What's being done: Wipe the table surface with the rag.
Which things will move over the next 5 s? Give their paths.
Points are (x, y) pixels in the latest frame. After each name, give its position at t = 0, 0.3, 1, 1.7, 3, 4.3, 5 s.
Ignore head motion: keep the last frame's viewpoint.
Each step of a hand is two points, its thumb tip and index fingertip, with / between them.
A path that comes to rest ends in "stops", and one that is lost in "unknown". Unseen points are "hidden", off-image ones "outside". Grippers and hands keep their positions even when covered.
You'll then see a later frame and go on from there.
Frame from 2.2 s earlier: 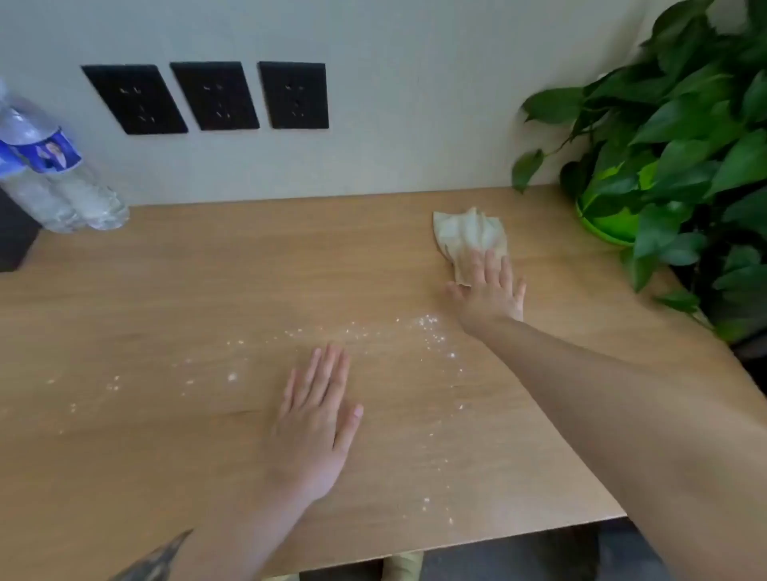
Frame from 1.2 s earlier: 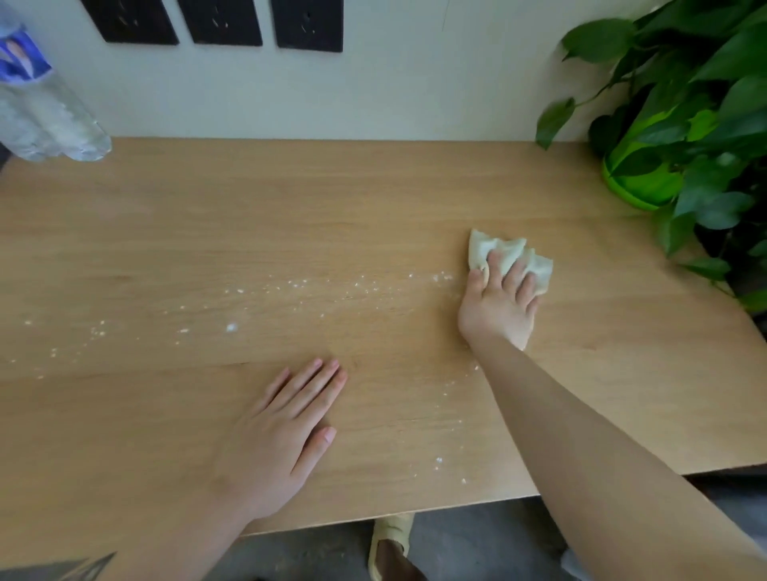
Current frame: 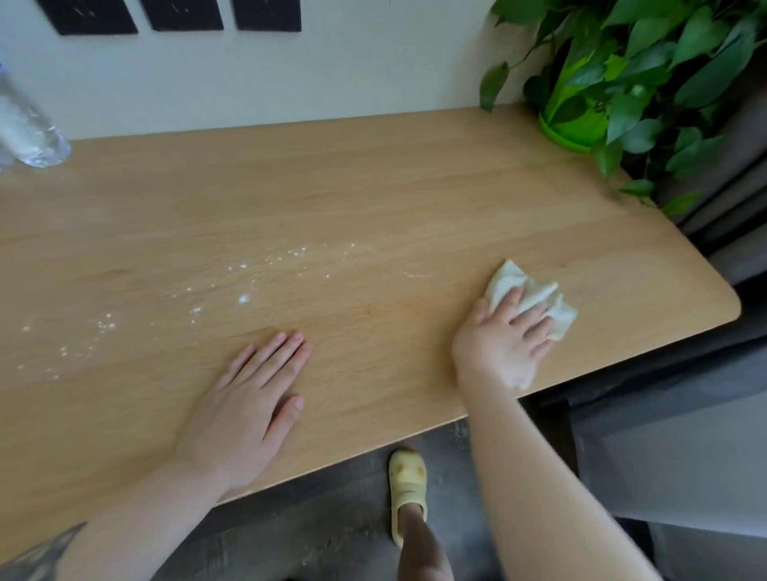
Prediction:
pale cream cleaning rag: (529, 310) (355, 325) (319, 291) (323, 293) (292, 330) (185, 328) (176, 342)
left hand: (302, 391)/(306, 339) (287, 385)/(284, 336) (206, 413)/(210, 369) (131, 457)/(137, 393) (92, 453)/(95, 388) outside outside
right hand: (488, 299)/(526, 289) (349, 362)/(347, 313) (332, 319)/(318, 281) (327, 322)/(314, 283) (289, 364)/(288, 316) (168, 366)/(187, 318) (155, 377)/(182, 330)

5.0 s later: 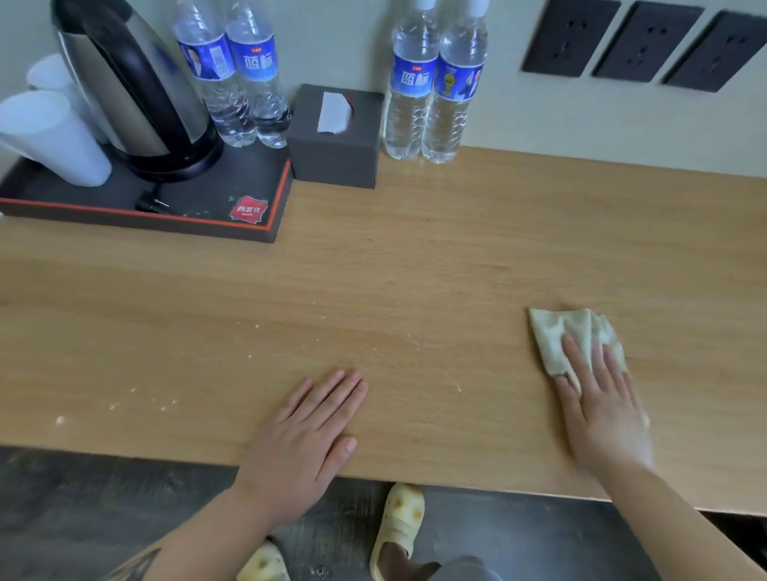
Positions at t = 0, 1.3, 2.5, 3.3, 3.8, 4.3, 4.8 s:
pale cream cleaning rag: (579, 349) (504, 360) (220, 359) (232, 359) (57, 388) (11, 349) (75, 254)
left hand: (351, 433)/(358, 382) (252, 450)/(275, 398) (24, 359)/(36, 309) (30, 352)/(34, 306) (0, 339)/(10, 298) outside outside
right hand: (564, 372)/(570, 338) (471, 370)/(504, 346) (212, 393)/(219, 345) (209, 390)/(240, 342) (37, 432)/(45, 378) outside (38, 272)/(57, 238)

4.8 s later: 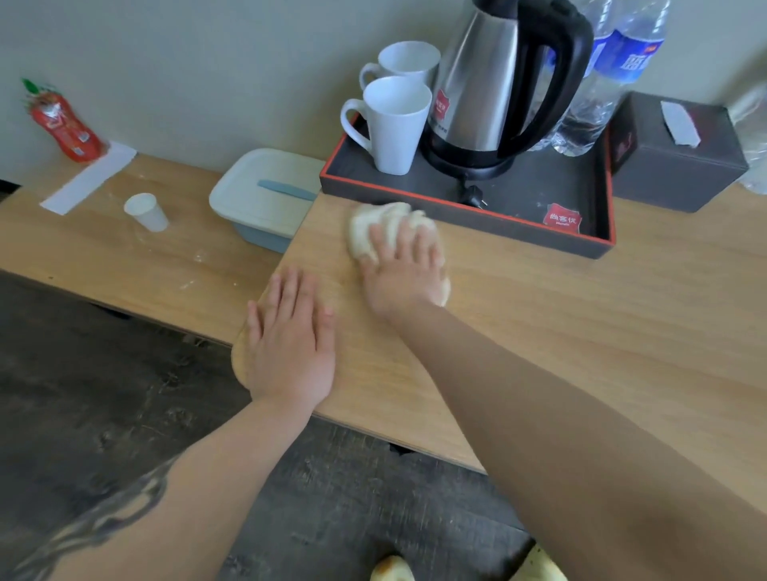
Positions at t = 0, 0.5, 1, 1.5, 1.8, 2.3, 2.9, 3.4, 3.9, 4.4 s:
pale cream cleaning rag: (397, 241) (554, 285) (667, 385) (683, 427) outside outside outside outside outside outside
left hand: (325, 304)/(306, 269) (344, 311)/(328, 268) (427, 337)/(424, 286) (582, 347)/(576, 295) (637, 354)/(625, 300) (719, 320)/(703, 277) (725, 294)/(713, 251) (733, 291)/(717, 251) (747, 288)/(722, 251) (766, 290)/(729, 255)
right hand: (368, 254)/(378, 222) (543, 308)/(554, 270) (660, 423)/(656, 368) (680, 479)/(669, 416) outside outside outside outside outside outside

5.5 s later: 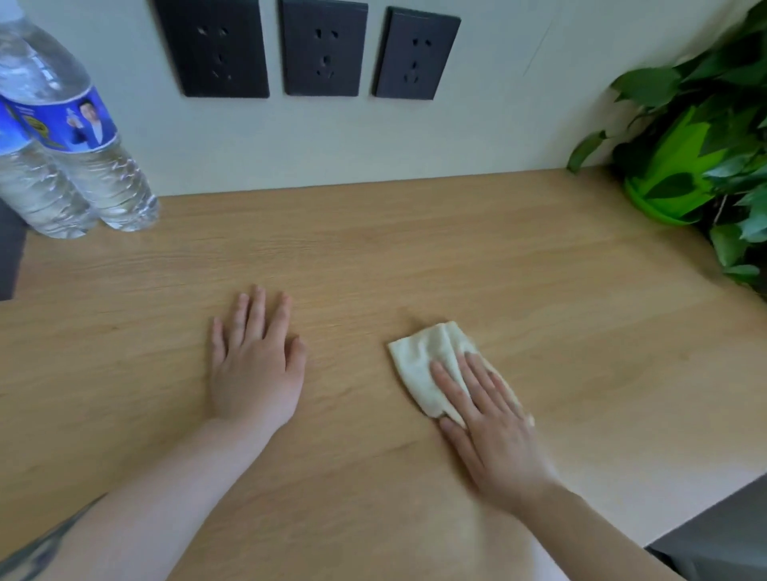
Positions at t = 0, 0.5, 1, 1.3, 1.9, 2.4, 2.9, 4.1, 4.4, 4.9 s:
pale cream cleaning rag: (443, 371) (438, 258) (473, 214) (398, 290) (464, 313) (565, 319) (636, 336) (448, 250) (484, 384) (596, 387)
left hand: (297, 332)/(281, 287) (300, 332)/(284, 293) (300, 332)/(282, 293) (298, 332)/(280, 292) (296, 332)/(283, 295) (447, 305)/(437, 265) (483, 327)/(477, 296) (288, 333)/(267, 286) (288, 330)/(271, 285) (522, 332)/(517, 293)
right hand: (444, 416)/(437, 365) (425, 275)/(429, 242) (443, 214)/(464, 199) (415, 322)/(389, 288) (470, 351)/(456, 307) (552, 338)/(560, 305) (610, 339)/(634, 319) (427, 256)/(443, 234) (499, 426)/(482, 381) (586, 422)/(589, 381)

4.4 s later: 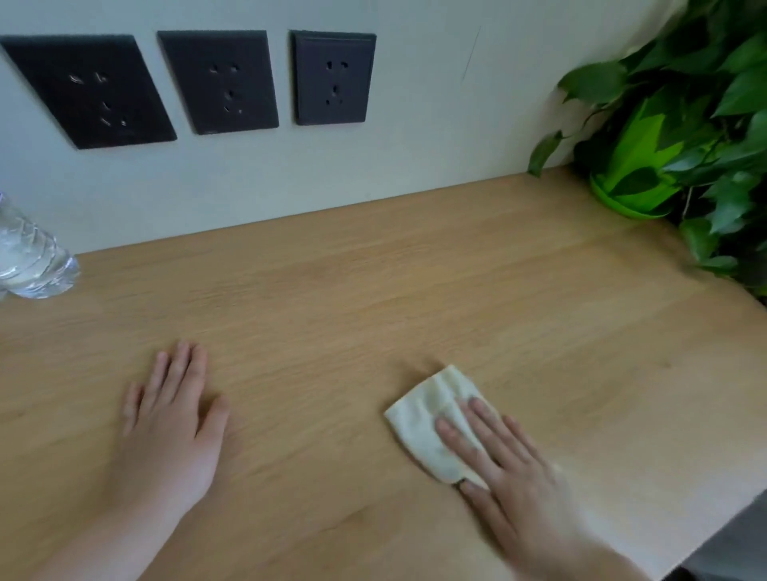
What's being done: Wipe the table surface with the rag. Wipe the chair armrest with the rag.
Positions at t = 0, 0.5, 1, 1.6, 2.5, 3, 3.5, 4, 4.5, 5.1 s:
pale cream cleaning rag: (446, 425) (569, 413) (665, 336) (549, 225) (575, 239) (561, 345) (620, 410) outside outside outside
left hand: (223, 390)/(201, 341) (486, 358)/(478, 314) (503, 351)/(483, 314) (437, 298)/(417, 284) (421, 310)/(409, 276) (424, 309)/(413, 273) (564, 356)/(571, 319) outside outside outside
right hand: (463, 474)/(445, 421) (562, 455)/(562, 406) (638, 337)/(661, 319) (531, 227)/(547, 214) (569, 255)/(576, 235) (554, 374)/(560, 342) (603, 440)/(616, 406) outside outside outside

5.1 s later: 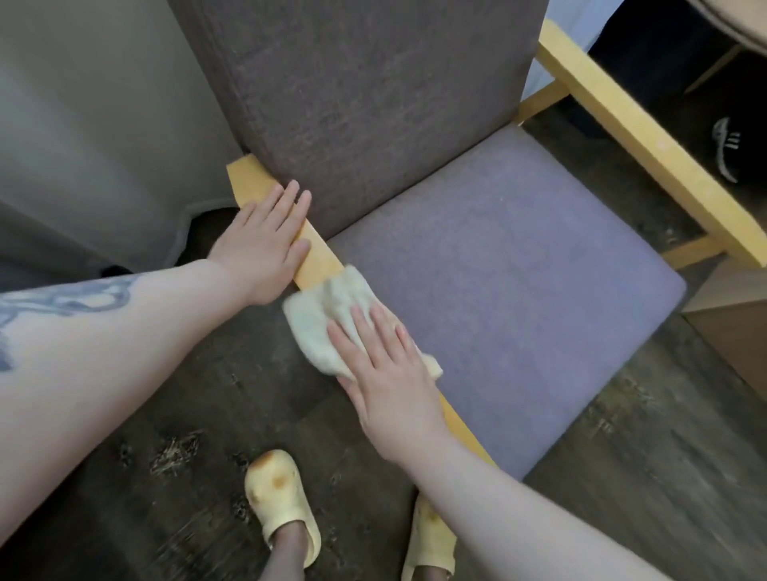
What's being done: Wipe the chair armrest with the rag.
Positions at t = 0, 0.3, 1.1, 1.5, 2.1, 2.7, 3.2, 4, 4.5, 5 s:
pale cream cleaning rag: (345, 325) (324, 283) (334, 307) (308, 271) (311, 265) (374, 356) (466, 479) (403, 399) (332, 292) (461, 468)
left hand: (306, 237)/(305, 192) (296, 228)/(295, 188) (269, 220)/(278, 180) (267, 225)/(259, 166) (262, 213)/(260, 170) (266, 218)/(260, 173) (340, 284)/(319, 237) (312, 286)/(286, 237) (283, 243)/(278, 198) (282, 226)/(272, 183)
right hand: (344, 370)/(336, 321) (304, 325)/(299, 274) (333, 354)/(321, 303) (306, 312)/(297, 262) (303, 310)/(294, 255) (377, 404)/(364, 347) (470, 533)/(451, 468) (409, 451)/(399, 391) (322, 332)/(318, 282) (464, 483)/(447, 449)

